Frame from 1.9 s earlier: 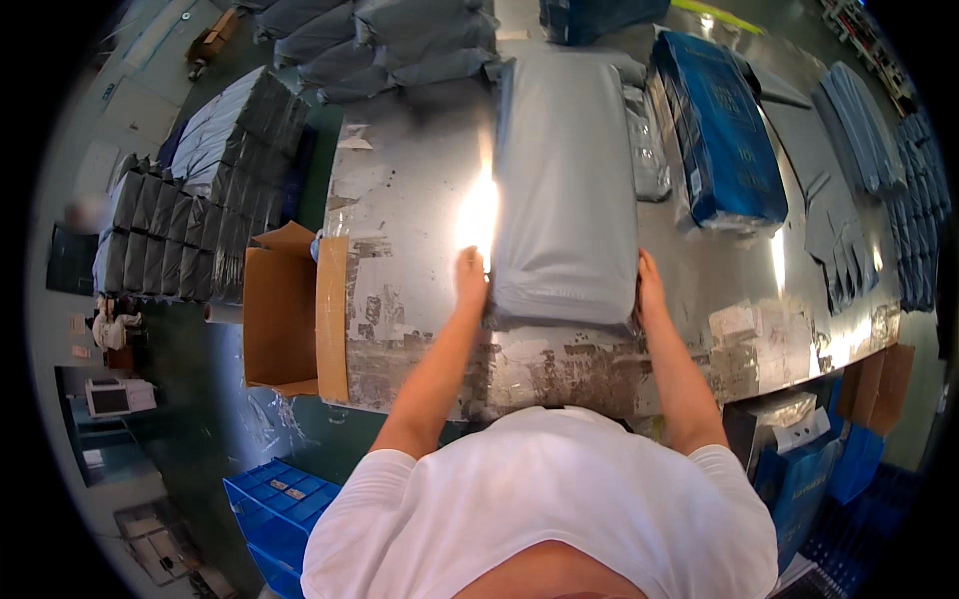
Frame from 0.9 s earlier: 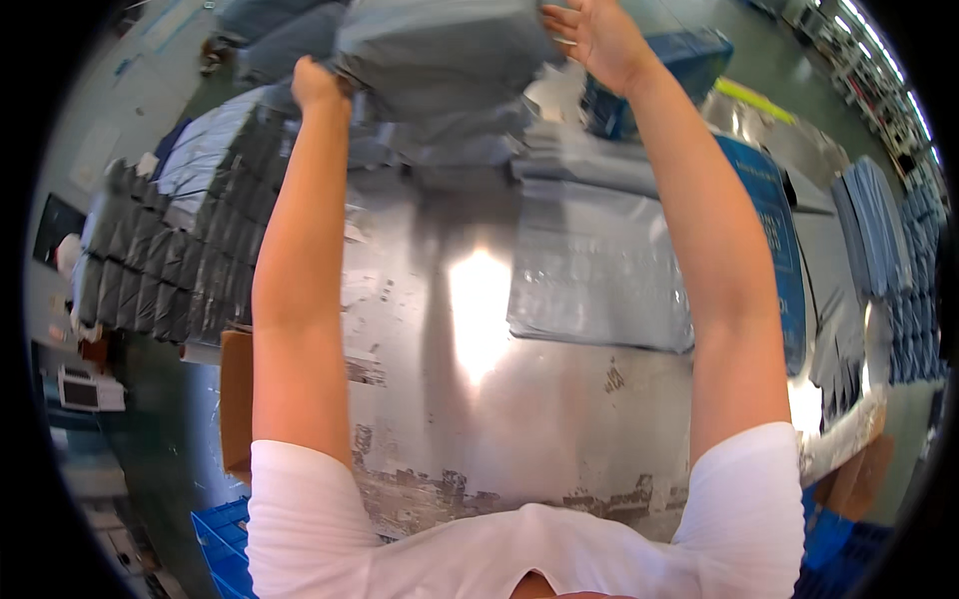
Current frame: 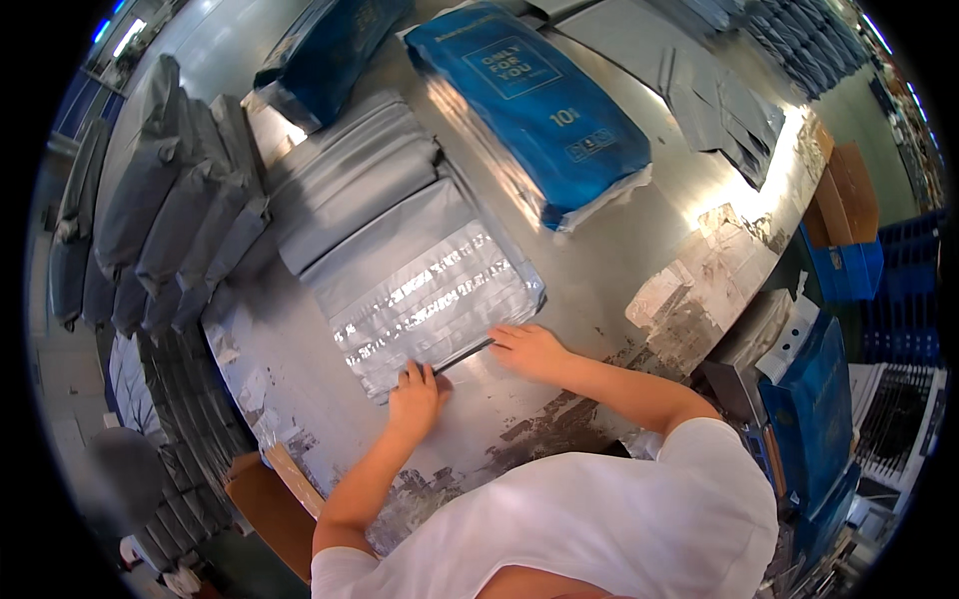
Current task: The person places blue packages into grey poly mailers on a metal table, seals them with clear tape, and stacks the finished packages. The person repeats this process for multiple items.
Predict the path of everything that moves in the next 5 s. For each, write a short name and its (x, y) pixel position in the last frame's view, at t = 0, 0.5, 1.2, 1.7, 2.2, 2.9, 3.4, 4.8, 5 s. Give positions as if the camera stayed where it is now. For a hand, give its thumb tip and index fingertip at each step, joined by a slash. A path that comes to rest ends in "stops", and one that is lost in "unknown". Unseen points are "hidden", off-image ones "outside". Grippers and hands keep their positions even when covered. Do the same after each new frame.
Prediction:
grey poly mailer: (417, 277) (374, 286) (374, 286) (374, 286) (374, 286) (374, 286) (374, 286) (384, 229) (402, 253)
blue Manhua tissue package: (809, 407) (833, 381) (520, 468) (404, 309) (425, 363) (383, 471) (458, 378) stops
left hand: (434, 387)/(425, 368) (542, 354)/(543, 346) (376, 362)/(381, 340) (431, 386)/(431, 362) (485, 484)/(471, 474) (375, 563)/(384, 563) (392, 481)/(407, 466) (344, 315)/(345, 315) (378, 363)/(377, 362)
right hand: (512, 342)/(500, 326) (765, 368)/(775, 346) (446, 279)/(391, 216) (508, 277)/(513, 234) (574, 420)/(570, 413) (525, 508)/(524, 508) (545, 397)/(539, 392) (457, 237)/(460, 232) (501, 289)/(509, 281)

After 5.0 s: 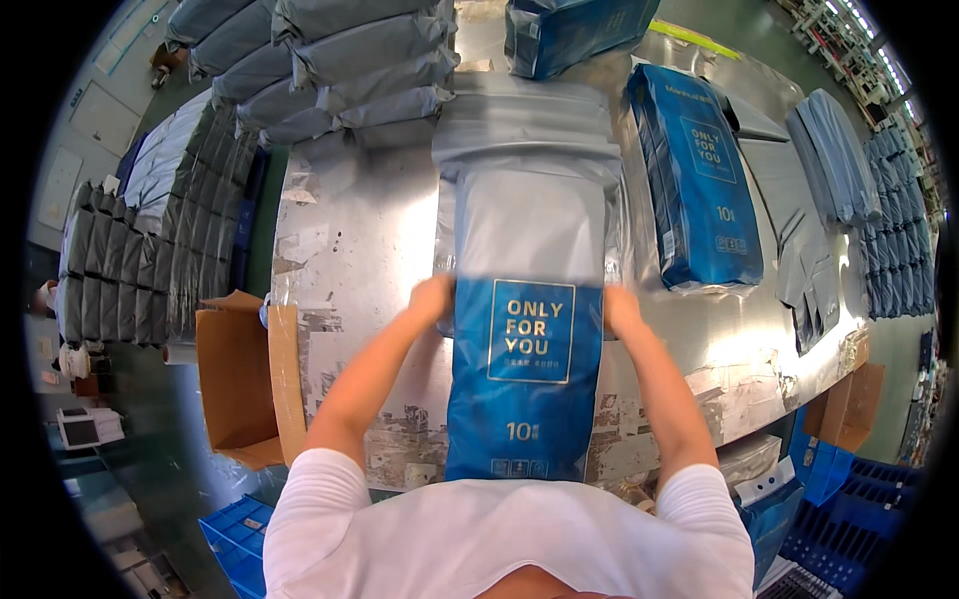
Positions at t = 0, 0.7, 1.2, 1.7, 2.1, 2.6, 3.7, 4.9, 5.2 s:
grey poly mailer: (532, 222) (537, 284) (535, 300) (541, 337) (542, 331) (543, 316) (534, 303) hidden hidden
grey poly mailer: hidden hidden hidden hidden hidden hidden hidden (591, 240) (636, 295)
left hand: (456, 294)/(452, 292) (456, 446)/(447, 444) (457, 451)/(445, 453) (453, 465)/(458, 466) (429, 463)/(435, 455) (445, 439)/(455, 436) (467, 412)/(467, 375) (497, 303)/(506, 268) (497, 307)/(505, 279)
right hand: (597, 306)/(604, 304) (610, 456)/(614, 452) (522, 409)/(523, 394) (458, 465)/(460, 459) (599, 527)/(599, 518) (614, 447)/(617, 444) (600, 403)/(580, 389) (673, 395)/(678, 390) (733, 495)/(753, 478)

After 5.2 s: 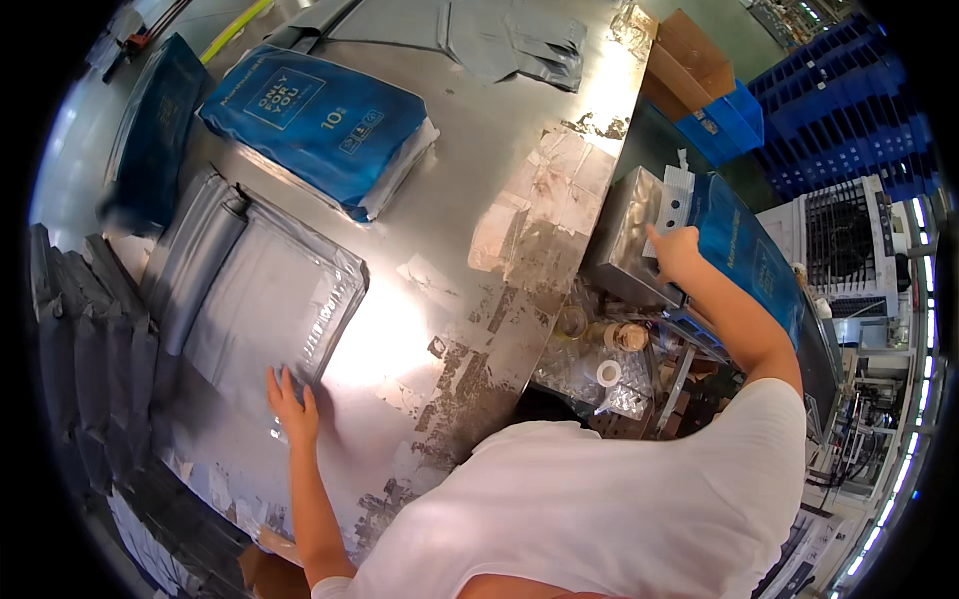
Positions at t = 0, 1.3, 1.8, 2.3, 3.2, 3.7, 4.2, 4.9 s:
blue Manhua tissue package: (745, 255) (281, 384) (290, 470) outside (348, 427) (345, 403) outside outside
left hand: (306, 390)/(286, 370) (326, 465)/(332, 440) (360, 513)/(364, 506) (305, 574)/(311, 569) (371, 467)/(356, 452) (447, 500)/(451, 493) outside outside
right hand: (657, 261)/(656, 227) (411, 338)/(405, 332) (412, 405)/(420, 407) (353, 460)/(366, 464) (418, 390)/(409, 368) (506, 406)/(503, 400) (451, 536)/(461, 532) (440, 527)/(452, 525)

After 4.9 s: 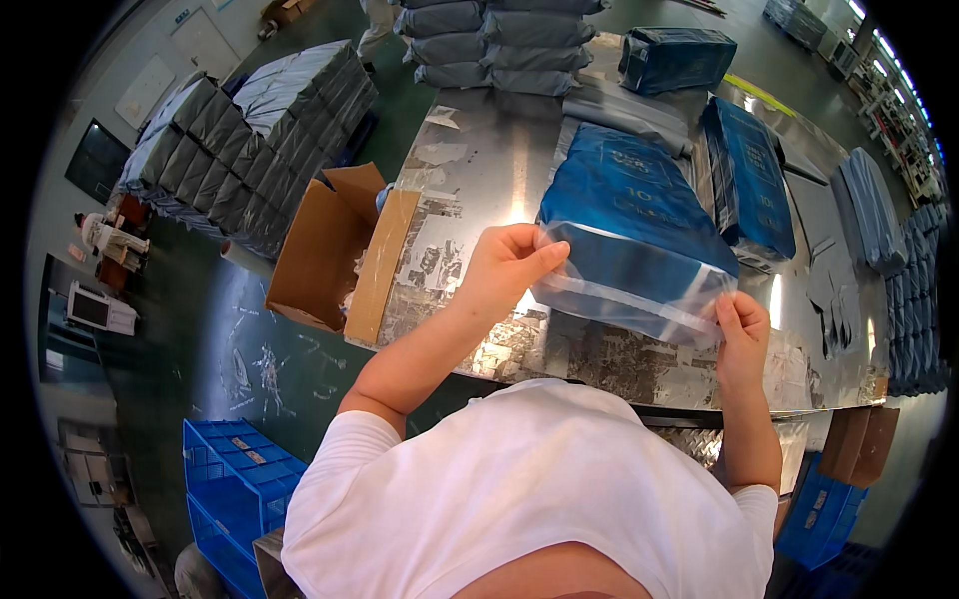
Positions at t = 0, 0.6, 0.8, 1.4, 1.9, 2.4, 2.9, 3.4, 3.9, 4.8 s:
blue Manhua tissue package: (632, 217) (620, 218) (611, 223) (562, 254) (240, 329) (218, 440) (197, 446) (195, 443) stops
left hand: (560, 249)/(558, 261) (545, 242)/(542, 273) (536, 240)/(530, 276) (541, 352)/(503, 361) (305, 503)/(305, 516) (228, 496)/(235, 497) (201, 472)/(208, 477) (214, 452)/(215, 457) (267, 486)/(273, 482) (318, 453)/(323, 440)
right hand: (722, 297)/(708, 313) (697, 315)/(684, 335) (717, 290)/(686, 303) (638, 288)/(603, 276) (335, 308)/(317, 318) (223, 427)/(228, 430) (186, 427)/(191, 426) (201, 429)/(193, 422) (287, 400)/(292, 396) unknown

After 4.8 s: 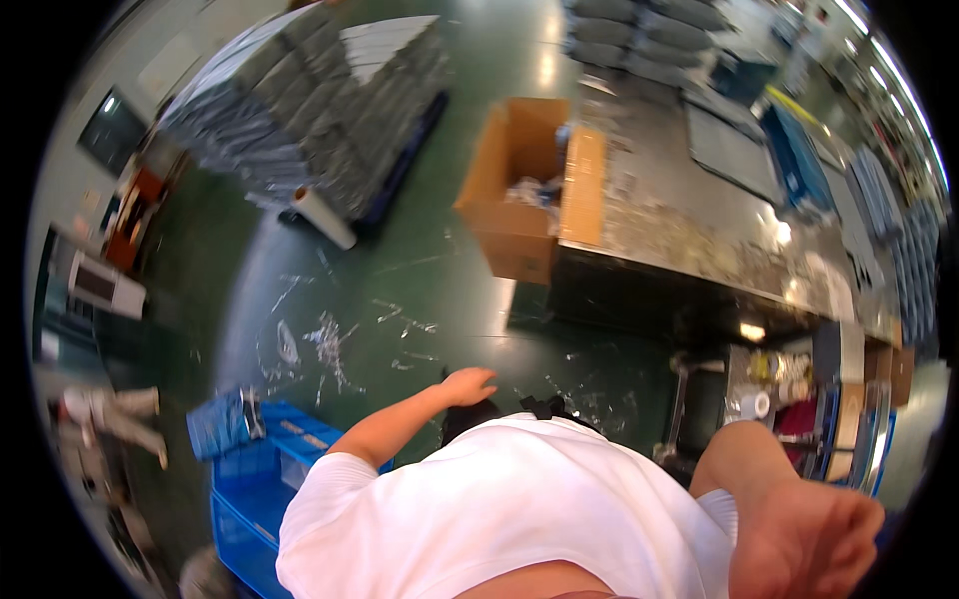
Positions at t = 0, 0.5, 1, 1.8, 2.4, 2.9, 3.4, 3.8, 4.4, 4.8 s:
blue Manhua tissue package: (797, 157) (797, 157) (797, 157) (809, 172) (829, 181) (858, 177) (828, 203) (839, 167) (824, 149) (804, 158)
left hand: (494, 390)/(494, 376) (674, 296)/(678, 289) (741, 225)/(745, 219) (742, 195)/(743, 188) (805, 208)/(802, 212) (844, 158)/(843, 165) (823, 221)/(819, 219) (841, 153)/(837, 152) (829, 114)/(825, 117) (803, 164)/(801, 166)

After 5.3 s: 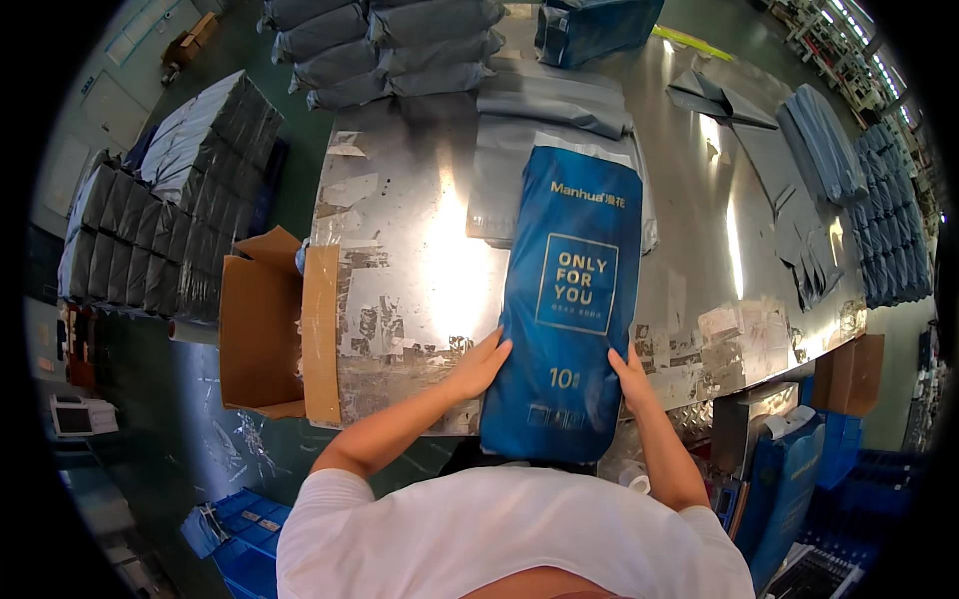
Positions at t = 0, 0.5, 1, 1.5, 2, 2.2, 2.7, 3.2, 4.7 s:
blue Manhua tissue package: (566, 307) (550, 324) (550, 324) hidden hidden hidden hidden hidden hidden
grey poly mailer: (502, 180) (551, 152) (559, 165) (564, 269) (573, 235) (574, 230) (564, 258) (570, 253) (545, 245)
left hand: (507, 344)/(505, 333) (485, 204)/(489, 202) (486, 222)/(483, 222) (481, 397)/(481, 391) (496, 394)/(483, 399) (493, 388)/(488, 399) (493, 392)/(497, 397) (468, 396)/(471, 400) (491, 295)/(485, 275)
right hand: (613, 352)/(615, 334) (619, 211)/(621, 209) (619, 235)/(617, 233) (607, 436)/(605, 430) (605, 416)/(612, 412) (555, 328)/(557, 310) (516, 389)/(519, 378) (627, 475)/(625, 469) (597, 328)/(597, 310)

